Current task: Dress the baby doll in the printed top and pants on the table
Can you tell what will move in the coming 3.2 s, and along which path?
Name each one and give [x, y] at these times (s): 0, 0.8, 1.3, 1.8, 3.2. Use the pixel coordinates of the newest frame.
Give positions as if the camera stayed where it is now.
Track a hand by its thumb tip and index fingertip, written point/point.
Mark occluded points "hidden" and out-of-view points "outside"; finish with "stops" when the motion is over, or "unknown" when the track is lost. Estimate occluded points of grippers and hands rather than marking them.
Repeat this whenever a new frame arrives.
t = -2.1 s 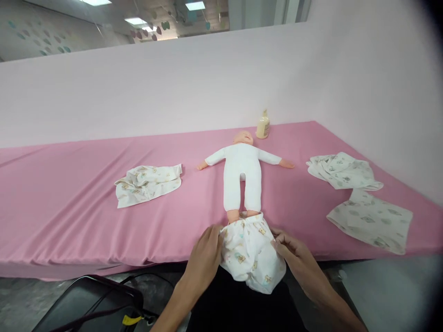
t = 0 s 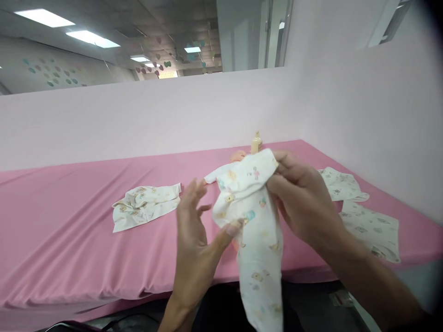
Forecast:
white baby pants with yellow bear print: [256, 221] [227, 192] [212, 204] [138, 248] [131, 251]
left hand: [234, 219]/[201, 181] [221, 183]/[216, 188] [209, 195]/[198, 183] [136, 237]/[121, 236] [230, 216]/[229, 206]
right hand: [261, 178]/[251, 162] [239, 187]/[237, 193] [217, 198]/[215, 192] [219, 207]/[217, 207] [319, 191]/[320, 188]

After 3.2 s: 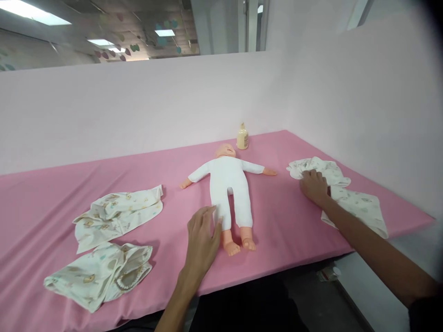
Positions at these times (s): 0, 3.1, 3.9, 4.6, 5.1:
left hand: [216, 219]/[215, 207] [137, 195]/[159, 182] [228, 294]/[137, 238] [167, 221]/[167, 204] [85, 242]/[108, 212]
right hand: [304, 179]/[304, 176] [187, 220]/[188, 202] [187, 149]/[207, 191] [186, 287]/[202, 248] [248, 192]/[243, 199]

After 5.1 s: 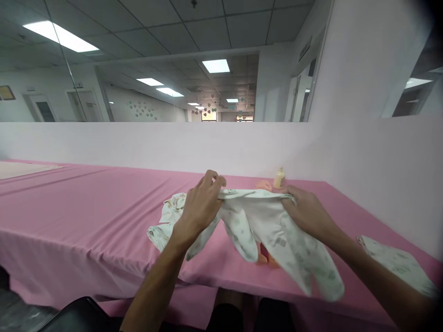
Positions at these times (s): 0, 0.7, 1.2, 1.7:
white baby top with green print: [263, 221] [257, 232] [257, 240] [262, 252]
left hand: [216, 196]/[224, 188] [236, 214]/[233, 199] [217, 228]/[227, 216] [214, 225]/[211, 235]
right hand: [288, 201]/[284, 204] [285, 202]/[283, 202] [300, 225]/[298, 229] [310, 222]/[316, 239]

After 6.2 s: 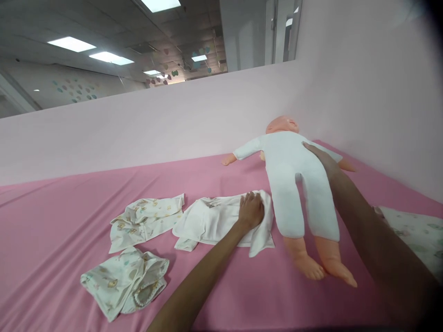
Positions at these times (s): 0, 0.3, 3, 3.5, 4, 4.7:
baby doll with white cloth body: [292, 164] [293, 165] [254, 203] [256, 207] [258, 206] [251, 205]
white baby top with green print: [221, 219] [222, 221] [205, 216] [205, 216] [205, 216] [222, 213]
left hand: [261, 204]/[261, 196] [272, 201]/[265, 191] [235, 185]/[225, 184] [237, 188]/[229, 188] [238, 190]/[234, 190] [208, 200]/[205, 199]

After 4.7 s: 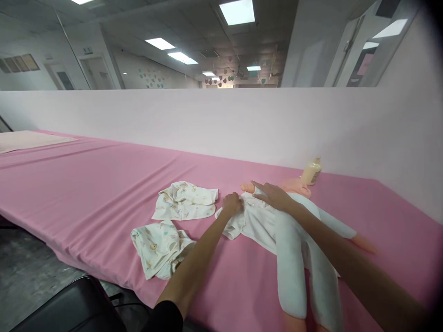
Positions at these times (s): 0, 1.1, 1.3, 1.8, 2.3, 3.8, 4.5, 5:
baby doll with white cloth body: [291, 224] [295, 228] [295, 225] [294, 227] [301, 227] [304, 221] [301, 222] [305, 226]
white baby top with green print: [255, 219] [263, 220] [263, 222] [262, 213] [265, 202] [332, 239] [338, 236] [343, 234]
left hand: [242, 201]/[239, 199] [275, 189]/[269, 191] [278, 193]/[272, 193] [275, 215]/[271, 206] [342, 226]/[345, 218] [358, 212]/[341, 203] [351, 212]/[339, 205] [373, 217]/[363, 210]
right hand: [255, 195]/[252, 182] [268, 196]/[263, 194] [270, 195]/[262, 191] [278, 191]/[273, 190] [388, 239]/[387, 244] [330, 204]/[330, 204] unknown

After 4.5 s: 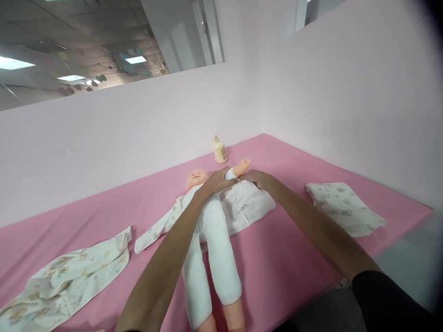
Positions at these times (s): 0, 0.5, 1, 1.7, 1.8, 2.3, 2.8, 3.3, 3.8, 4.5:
baby doll with white cloth body: [210, 214] [211, 217] [212, 216] [212, 219] [212, 219] [202, 209] [197, 212] [193, 239] stops
white baby top with green print: [243, 202] [244, 199] [244, 205] [248, 195] [247, 195] [245, 198] [239, 202] [236, 205] [233, 209] [204, 219]
left hand: [238, 181]/[233, 178] [247, 178]/[245, 173] [244, 173]/[239, 171] [246, 181]/[241, 182] [247, 181]/[240, 183] [245, 186]/[239, 187] [229, 190]/[231, 188] [181, 227]/[182, 226] [184, 235]/[186, 233] [201, 218]/[196, 214]

